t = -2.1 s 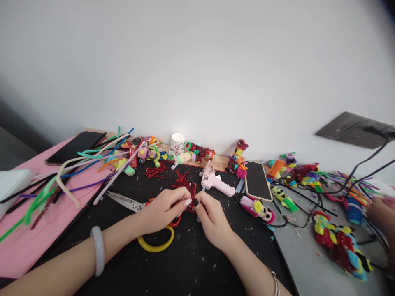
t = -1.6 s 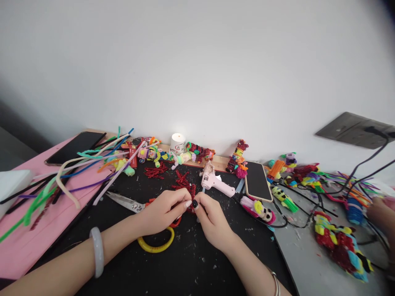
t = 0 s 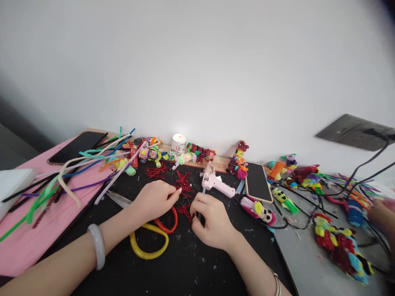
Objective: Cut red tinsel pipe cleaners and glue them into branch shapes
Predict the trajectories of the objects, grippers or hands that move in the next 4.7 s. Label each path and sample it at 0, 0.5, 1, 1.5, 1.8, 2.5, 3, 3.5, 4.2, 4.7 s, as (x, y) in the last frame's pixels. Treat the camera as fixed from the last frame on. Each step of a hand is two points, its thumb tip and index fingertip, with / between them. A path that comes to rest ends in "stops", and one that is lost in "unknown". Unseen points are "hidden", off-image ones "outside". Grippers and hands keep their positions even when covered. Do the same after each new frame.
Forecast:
short red tinsel piece: hidden hidden hidden (187, 184) (194, 195) (192, 199) (190, 184) (188, 182) (185, 179) (185, 178)
left hand: (180, 189)/(168, 204) (176, 188)/(176, 187) (178, 189)/(179, 187) (180, 185)/(187, 181) (186, 199)/(197, 194) (188, 199)/(190, 201) (188, 191)/(189, 194) (187, 188)/(184, 193) (185, 184)/(183, 188) (183, 183)/(182, 186)
right hand: (197, 218)/(195, 220) (203, 208)/(198, 213) (204, 205)/(198, 209) (204, 200)/(197, 197) (200, 198)/(194, 197) (202, 198)/(196, 195) (212, 193)/(209, 201) (219, 190)/(215, 190) (198, 202)/(194, 201) (200, 198)/(196, 206)

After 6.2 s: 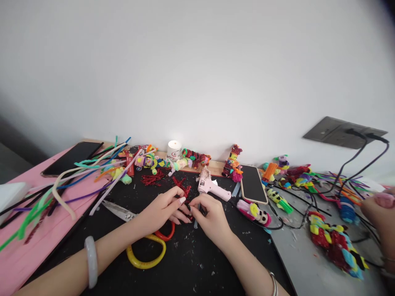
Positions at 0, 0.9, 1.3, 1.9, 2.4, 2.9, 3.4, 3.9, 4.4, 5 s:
left hand: (186, 197)/(184, 201) (184, 203)/(182, 209) (183, 197)/(180, 205) (182, 196)/(184, 203) (179, 190)/(179, 199) (179, 189)/(181, 194) (180, 191)/(180, 198) stops
right hand: (193, 207)/(189, 209) (199, 201)/(188, 193) (198, 201)/(188, 201) (201, 198)/(195, 203) (197, 202)/(191, 209) (200, 198)/(194, 202) stops

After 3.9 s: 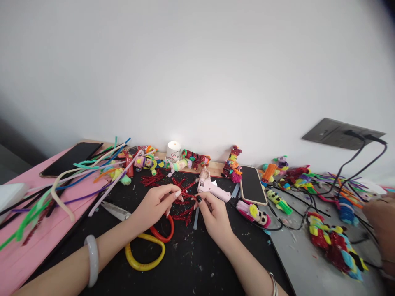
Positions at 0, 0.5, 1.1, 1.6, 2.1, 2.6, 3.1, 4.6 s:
short red tinsel piece: (188, 187) (188, 187) (188, 188) (189, 189) (186, 187) (180, 180) (174, 176) (178, 178)
short red tinsel piece: (191, 197) (191, 197) (190, 198) (191, 198) (192, 195) (196, 194) (200, 193) hidden
pink hot glue gun: (210, 187) (210, 187) (210, 187) (210, 187) (210, 187) (209, 186) hidden (202, 192)
left hand: (180, 193)/(181, 199) (180, 193)/(182, 199) (180, 194)/(181, 201) (181, 196)/(182, 201) (180, 193)/(178, 203) (174, 186)/(172, 197) (168, 182)/(167, 192) (170, 186)/(170, 196)
right hand: (200, 199)/(194, 204) (199, 200)/(194, 204) (199, 200)/(194, 204) (201, 200)/(196, 204) (208, 196)/(203, 189) (214, 195)/(217, 182) unknown

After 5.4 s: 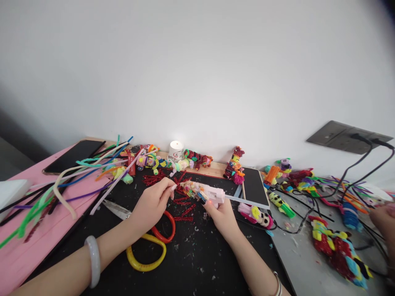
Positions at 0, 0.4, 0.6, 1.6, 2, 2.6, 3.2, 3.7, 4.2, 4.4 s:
pink hot glue gun: (206, 193) (207, 191) (207, 191) (209, 191) (209, 190) (211, 188) (212, 188) (213, 187) (216, 187) (216, 188)

